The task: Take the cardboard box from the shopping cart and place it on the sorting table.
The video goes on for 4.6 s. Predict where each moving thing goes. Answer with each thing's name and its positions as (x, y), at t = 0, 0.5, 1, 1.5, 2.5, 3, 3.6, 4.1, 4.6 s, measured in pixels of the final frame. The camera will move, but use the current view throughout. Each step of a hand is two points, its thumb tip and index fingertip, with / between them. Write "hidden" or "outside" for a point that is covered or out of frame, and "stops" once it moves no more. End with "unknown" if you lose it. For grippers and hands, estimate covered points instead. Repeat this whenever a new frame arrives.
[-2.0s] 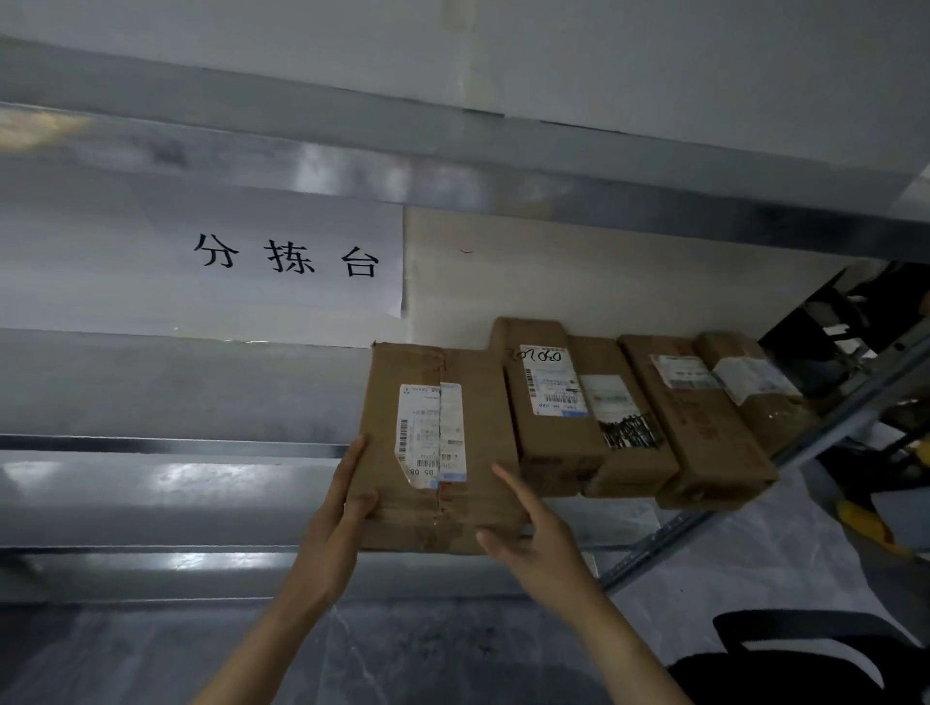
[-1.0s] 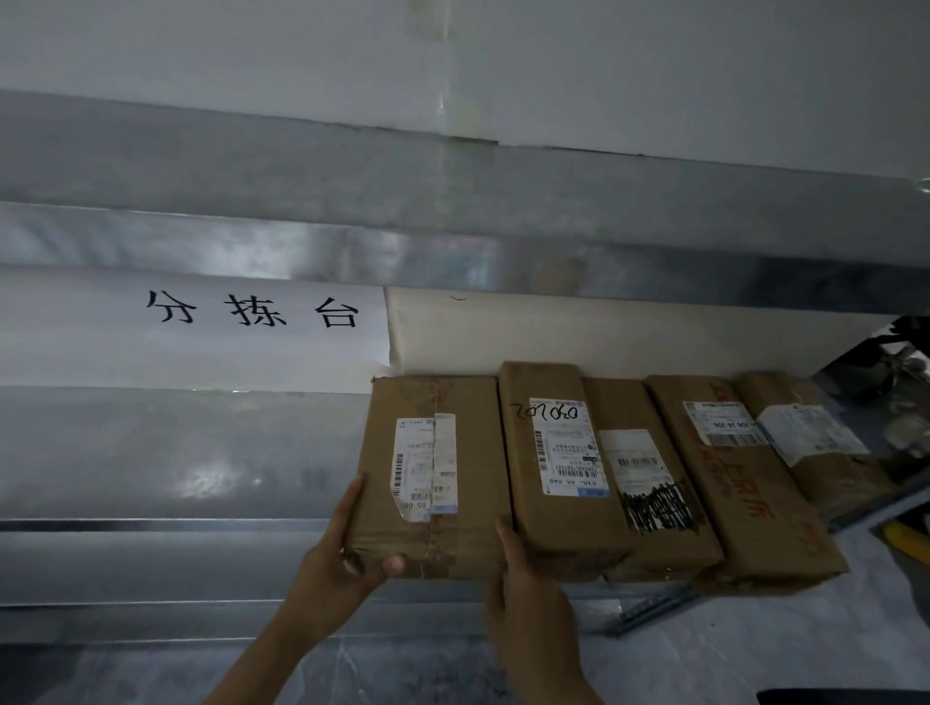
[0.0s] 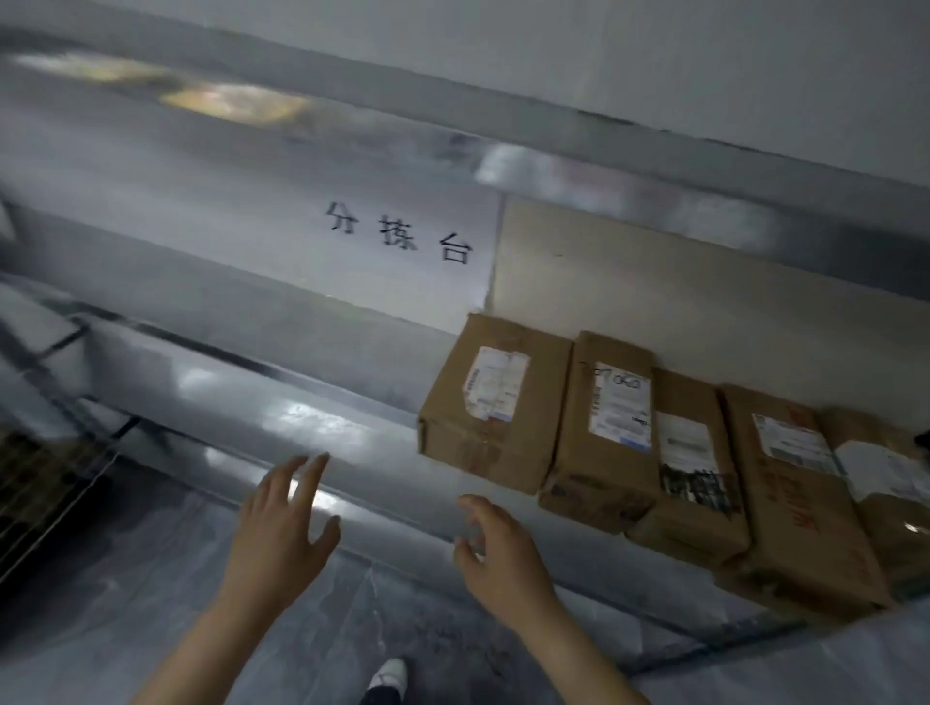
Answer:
left hand: (338, 522)/(322, 461) (29, 640)/outside outside outside outside outside outside outside outside
right hand: (452, 528)/(457, 483) (224, 546)/(219, 488) outside outside outside outside outside outside outside

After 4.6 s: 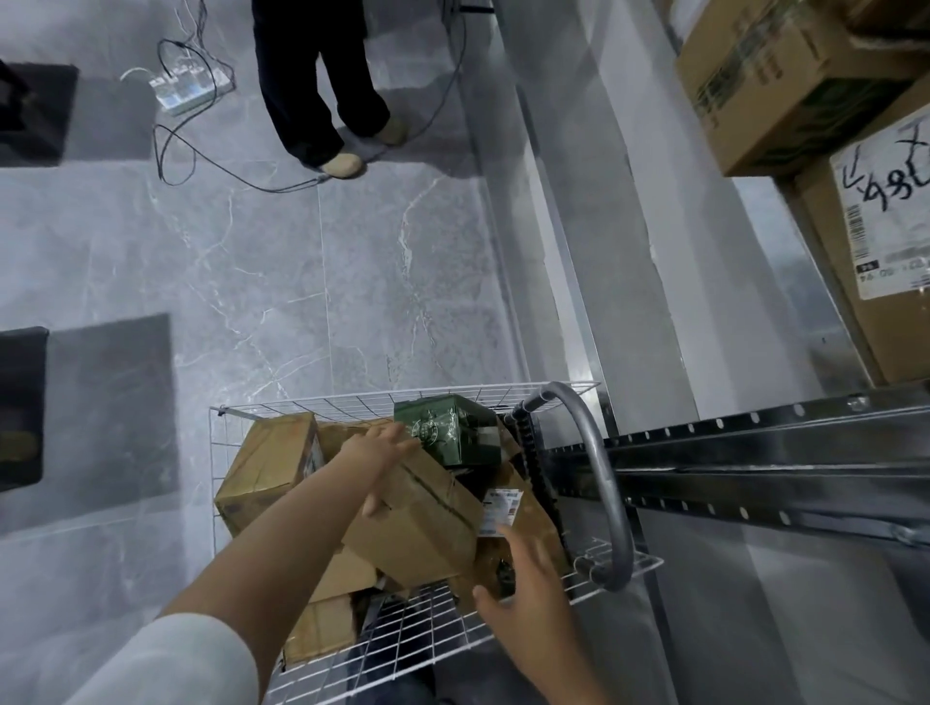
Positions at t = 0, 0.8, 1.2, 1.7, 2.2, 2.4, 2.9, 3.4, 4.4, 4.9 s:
brown box with pink-white tape: (414, 512) (482, 569) outside outside outside hidden hidden hidden hidden hidden
left hand: (365, 512)/(418, 434) outside/(540, 661) outside outside unknown
right hand: (472, 579)/(490, 516) (579, 648)/(533, 633) outside outside unknown

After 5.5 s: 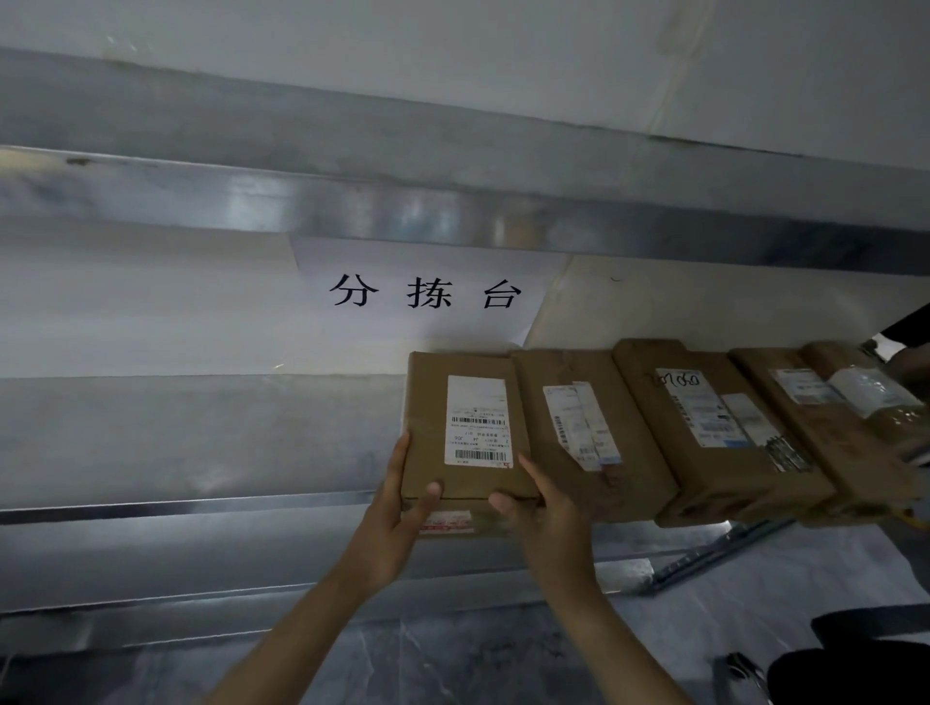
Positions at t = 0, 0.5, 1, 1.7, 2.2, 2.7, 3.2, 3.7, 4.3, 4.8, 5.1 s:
brown box with pink-white tape: (465, 440) (479, 412) (487, 420) (470, 460) hidden hidden hidden hidden hidden hidden hidden
left hand: (444, 482)/(408, 423) (448, 454)/(419, 406) (456, 453)/(414, 411) outside unknown
right hand: (490, 492)/(514, 448) (505, 454)/(514, 413) (492, 457)/(504, 396) outside/(34, 679) outside outside outside outside outside outside outside

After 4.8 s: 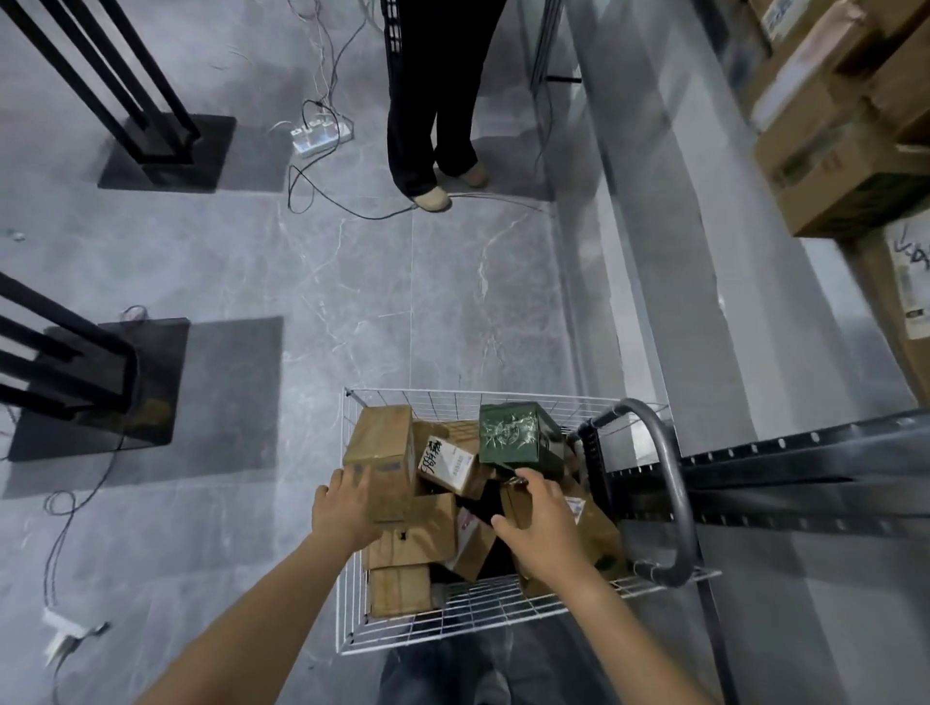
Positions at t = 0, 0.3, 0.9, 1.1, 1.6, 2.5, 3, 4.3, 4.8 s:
small brown box with colorful print: (381, 455) (381, 455) (385, 454) (387, 461) (443, 452) (813, 605) outside hidden hidden
left hand: (384, 521)/(369, 459) (395, 489)/(371, 450) (418, 450)/(372, 442) (423, 452)/(376, 452) (396, 452)/(398, 464) outside/(811, 686) outside unknown
right hand: (494, 510)/(514, 465) (487, 497)/(502, 460) (464, 508)/(482, 471) (470, 515)/(487, 476) (483, 528)/(539, 472) outside outside unknown

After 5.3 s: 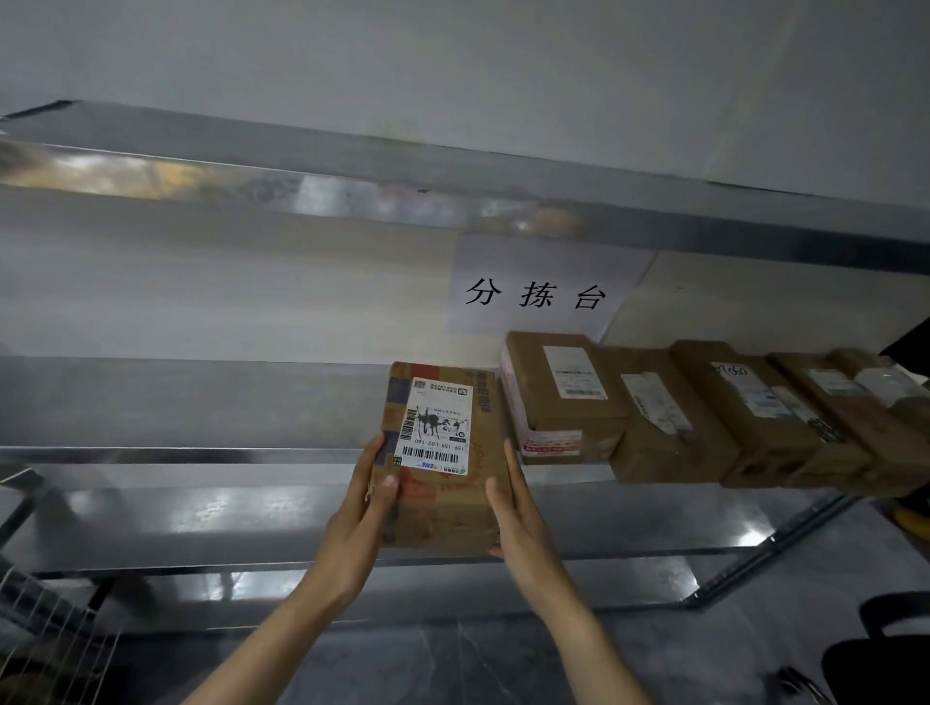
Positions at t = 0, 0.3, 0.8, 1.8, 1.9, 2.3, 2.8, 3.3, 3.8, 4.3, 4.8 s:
small brown box with colorful print: (442, 456) (447, 438) (467, 419) (475, 397) (474, 397) (466, 396) (466, 396) (466, 396) hidden hidden hidden
left hand: (393, 470)/(385, 430) (413, 439)/(401, 405) (440, 423)/(426, 394) (460, 405)/(441, 374) (457, 411)/(439, 377) (432, 403)/(401, 389) (279, 628)/(158, 606) outside outside unknown
right hand: (489, 475)/(509, 435) (460, 468)/(504, 420) (476, 449)/(500, 430) (496, 415)/(476, 440) (494, 416)/(474, 439) (458, 446)/(454, 454) (365, 540)/(353, 495) (190, 672)/(161, 605) outside outside outside

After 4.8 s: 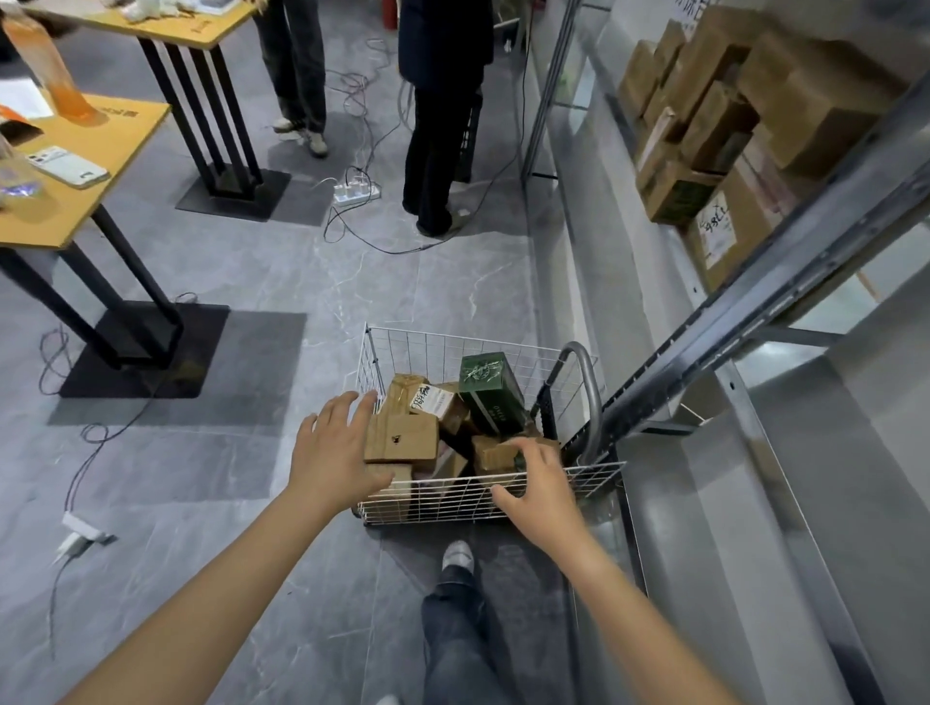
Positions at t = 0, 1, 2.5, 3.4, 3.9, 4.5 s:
dark green box: (493, 391) (493, 391) (489, 398) (491, 333) (514, 315) (724, 390)
left hand: (398, 461)/(372, 381) (452, 374)/(430, 326) (433, 402)/(415, 368) (476, 304)/(479, 317) (491, 291)/(494, 284) (664, 362)/(689, 325)
right hand: (490, 483)/(506, 438) (520, 387)/(525, 362) (491, 413)/(489, 361) (512, 387)/(498, 321) (531, 343)/(557, 308) (689, 452)/(766, 432)

